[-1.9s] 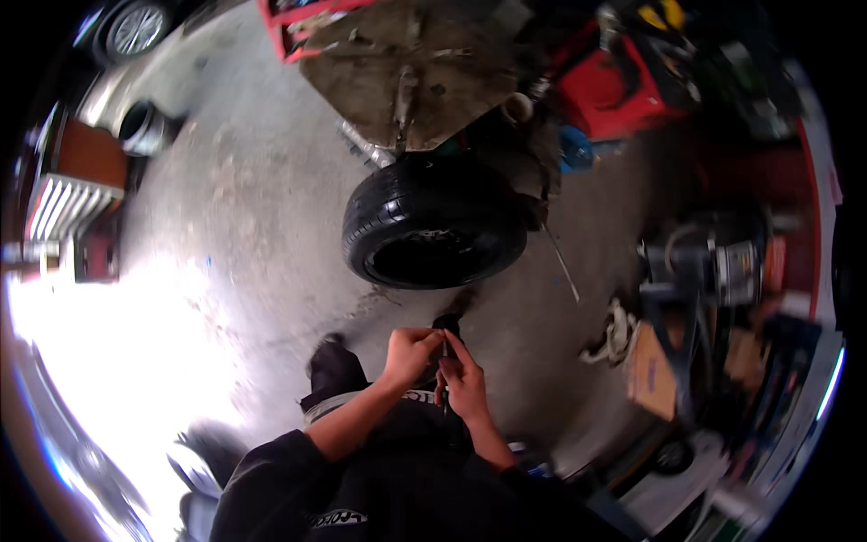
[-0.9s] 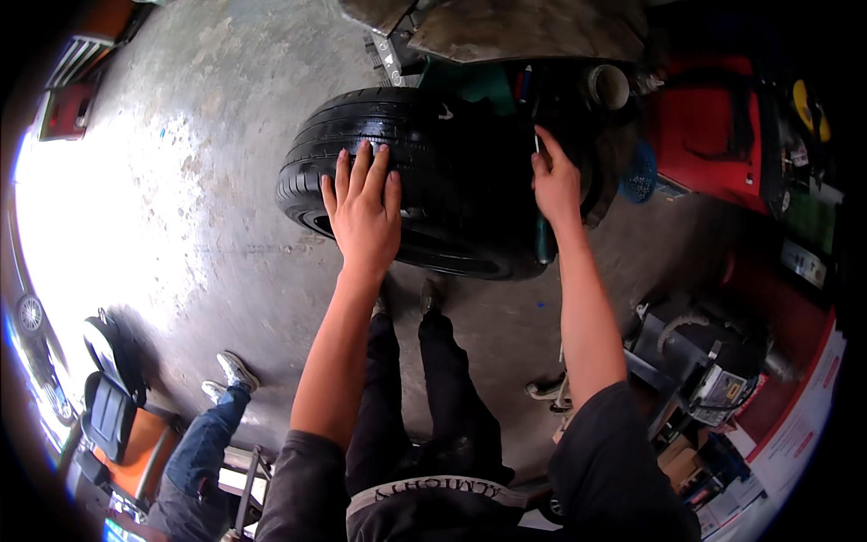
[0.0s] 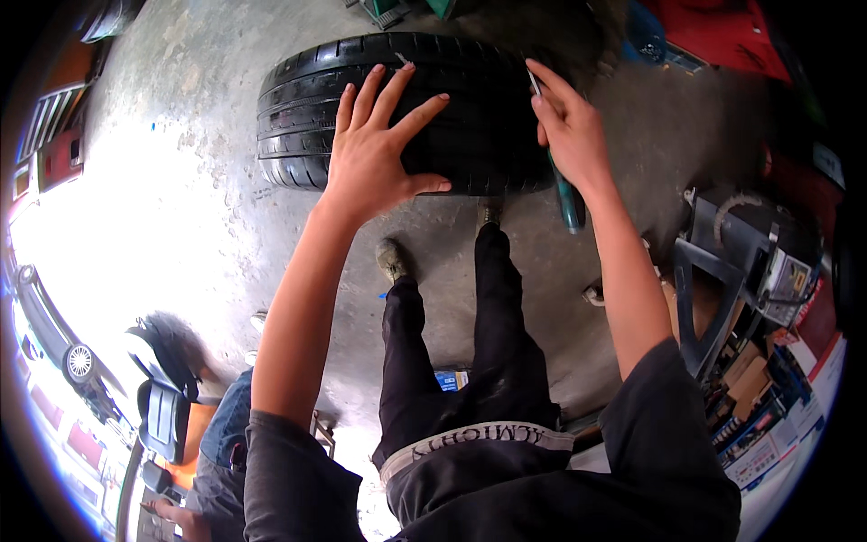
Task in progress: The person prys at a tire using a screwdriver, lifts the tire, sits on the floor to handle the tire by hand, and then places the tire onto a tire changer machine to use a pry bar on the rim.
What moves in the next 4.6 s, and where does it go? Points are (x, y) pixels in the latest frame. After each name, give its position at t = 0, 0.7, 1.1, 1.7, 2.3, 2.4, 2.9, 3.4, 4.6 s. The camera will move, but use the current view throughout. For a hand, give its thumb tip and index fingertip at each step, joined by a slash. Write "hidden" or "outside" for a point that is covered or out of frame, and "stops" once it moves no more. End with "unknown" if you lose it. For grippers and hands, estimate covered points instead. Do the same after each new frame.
screwdriver with green and black handle: (559, 165) (507, 287) (513, 286) (560, 251) (519, 268) (535, 250) (514, 264) (529, 247) (543, 237)
left hand: (441, 183)/(449, 95) (442, 193)/(439, 108) (445, 193)/(441, 111) (476, 196)/(480, 183) (484, 196)/(482, 183) (483, 192)/(482, 179) (478, 195)/(476, 183) (481, 194)/(482, 177) (460, 195)/(469, 142)
right hand: (535, 99)/(530, 66) (470, 231)/(457, 200) (470, 230)/(458, 198) (493, 196)/(495, 203) (539, 311)/(529, 266) (557, 270)/(564, 251) (525, 298)/(538, 236) (544, 284)/(556, 224) (553, 266)/(570, 221)

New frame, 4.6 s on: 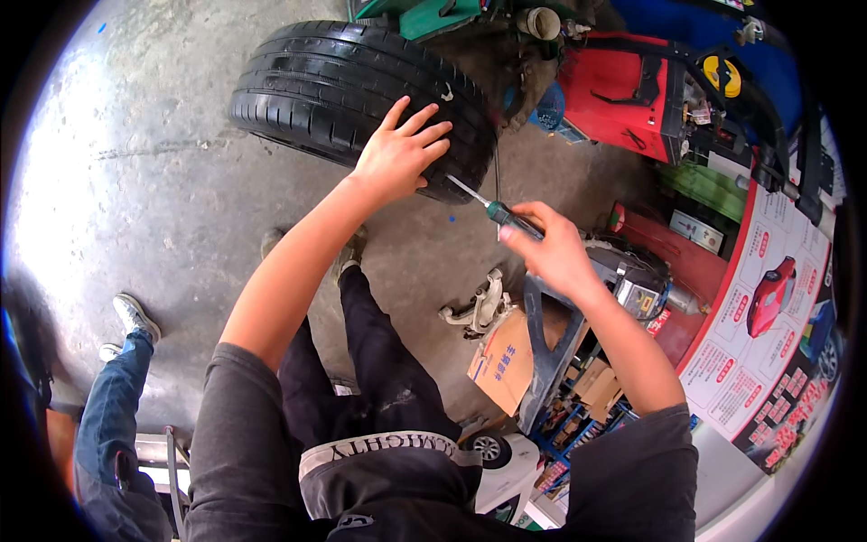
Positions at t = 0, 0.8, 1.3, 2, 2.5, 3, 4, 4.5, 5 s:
black tire on silver multi-spoke alloy wheel: (363, 106) (362, 107) (362, 105) (360, 100) (360, 99) (360, 95) (383, 92) (397, 97) (330, 102)
screwdriver with green and black handle: (501, 214) (501, 211) (502, 205) (498, 201) (497, 193) (493, 187) (565, 112) (486, 9) hidden
left hand: (417, 183)/(445, 143) (420, 182)/(446, 143) (420, 182)/(445, 142) (419, 174)/(445, 133) (418, 171)/(443, 130) (417, 166)/(442, 123) (423, 158)/(426, 122) (395, 130)/(359, 119) (272, 121)/(223, 112)
right hand: (510, 232)/(519, 207) (512, 226)/(513, 210) (511, 216)/(512, 204) (507, 221)/(519, 196) (505, 200)/(508, 200) (498, 201)/(511, 183) (566, 133)/(563, 143) outside/(485, 8) (402, 124)/(388, 124)

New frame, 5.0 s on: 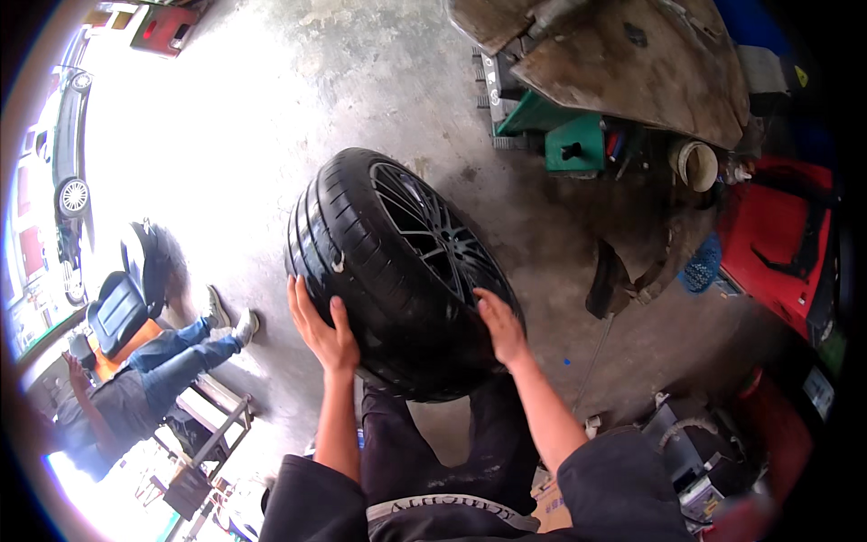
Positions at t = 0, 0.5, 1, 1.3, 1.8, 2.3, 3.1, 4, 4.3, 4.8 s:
black tire on silver multi-spoke alloy wheel: (402, 275) (340, 197) (362, 176) (374, 168) (359, 186) (353, 188) (350, 177) stops
small red-handled valve core tool: (618, 146) (618, 146) (618, 146) (618, 146) (618, 146) (618, 146) (610, 155) (399, 173) (396, 175) hidden
left hand: (333, 297)/(297, 277) (246, 254)/(269, 244) (265, 209)/(285, 205) (269, 231)/(284, 228) (265, 231)/(269, 237) (262, 224)/(263, 234) (277, 209)/(263, 205) (391, 194)/(396, 179) (392, 194)/(397, 179) (402, 184)/(397, 182)
right hand: (482, 303)/(478, 291) (300, 219)/(325, 200) (429, 243)/(419, 234) (451, 226)/(440, 221) (400, 263)/(387, 257) (628, 175)/(633, 174) (588, 161)/(594, 154) (394, 166)/(401, 167) (391, 169)/(397, 168) (389, 182)/(398, 180)

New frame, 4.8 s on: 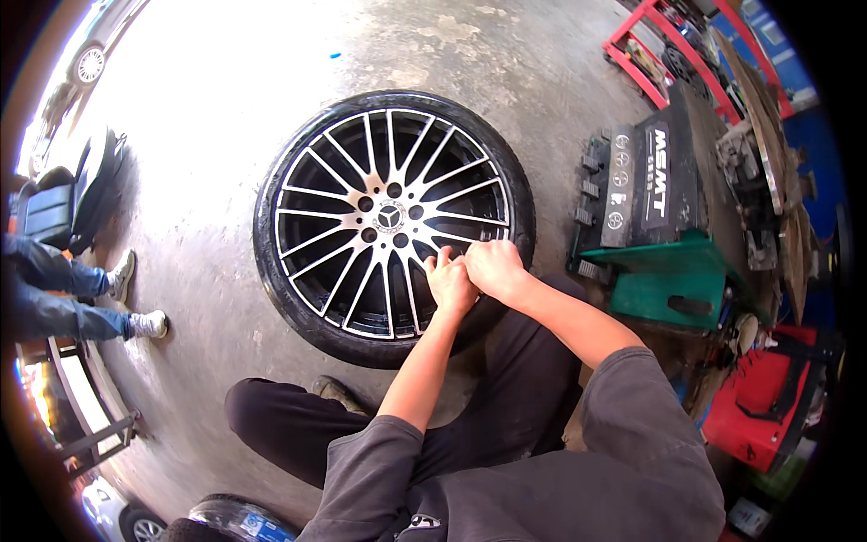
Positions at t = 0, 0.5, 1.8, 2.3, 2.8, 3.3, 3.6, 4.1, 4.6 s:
right hand: (470, 261)/(480, 264) (474, 248)/(499, 259) (480, 262)/(478, 251) (482, 263)/(475, 252) (487, 263)/(482, 254) (481, 256)/(479, 247) (484, 255)/(483, 248) (481, 247)/(485, 244) (480, 245)/(481, 244)

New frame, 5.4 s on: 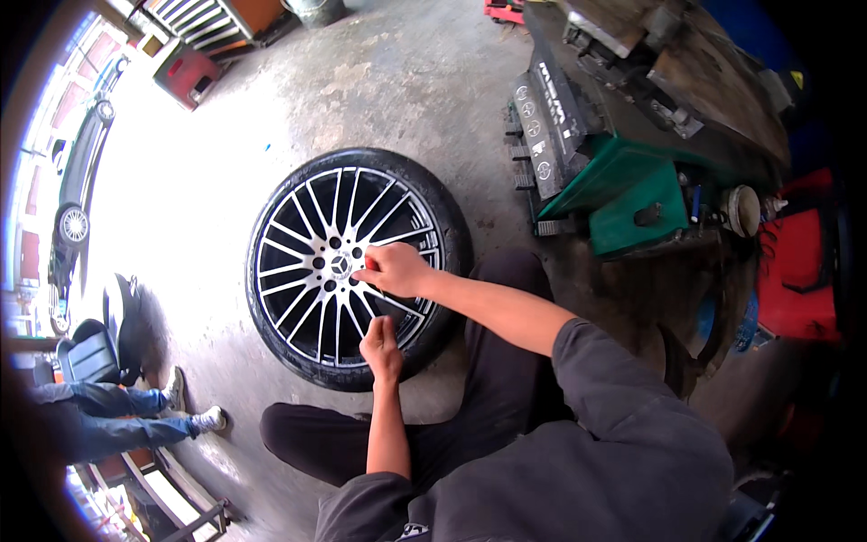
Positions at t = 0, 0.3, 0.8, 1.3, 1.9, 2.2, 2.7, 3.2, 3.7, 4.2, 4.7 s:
small red-handled valve core tool: (370, 266) (329, 268) (363, 255) (478, 244) (703, 201) (698, 194) (692, 203) stops
left hand: (386, 316)/(388, 328) (378, 321)/(378, 333) (361, 295)/(381, 305) (429, 233)/(453, 278) (322, 268)/(309, 251) (339, 303)/(332, 288) (385, 316)/(379, 301) (403, 318)/(391, 297) stops
right hand: (355, 277)/(373, 271) (342, 273)/(342, 272) (367, 270)/(367, 265) (497, 233)/(500, 228) (696, 196)/(703, 180) (691, 190)/(700, 184) (696, 186)/(706, 181) (393, 260)/(397, 256) (377, 249)/(381, 250) stops

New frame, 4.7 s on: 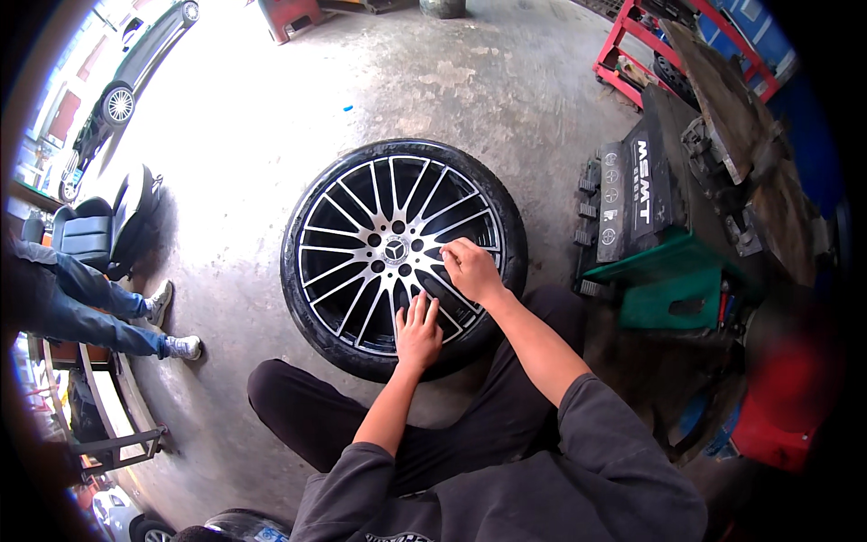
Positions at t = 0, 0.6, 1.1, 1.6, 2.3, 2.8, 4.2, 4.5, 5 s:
left hand: (435, 327)/(434, 300) (426, 337)/(424, 309) (336, 477)/(331, 470) (336, 487)/(334, 481) (359, 529)/(358, 524) outside (360, 529)/(363, 528) (274, 459)/(272, 453) (402, 331)/(377, 316)
right hand: (446, 252)/(445, 253) (443, 263)/(447, 264) (446, 269)/(453, 271) (444, 271)/(448, 271) (446, 264)/(449, 262) (450, 263)/(453, 259) (452, 252)/(457, 251) (443, 251)/(446, 248) (394, 161)/(411, 161)

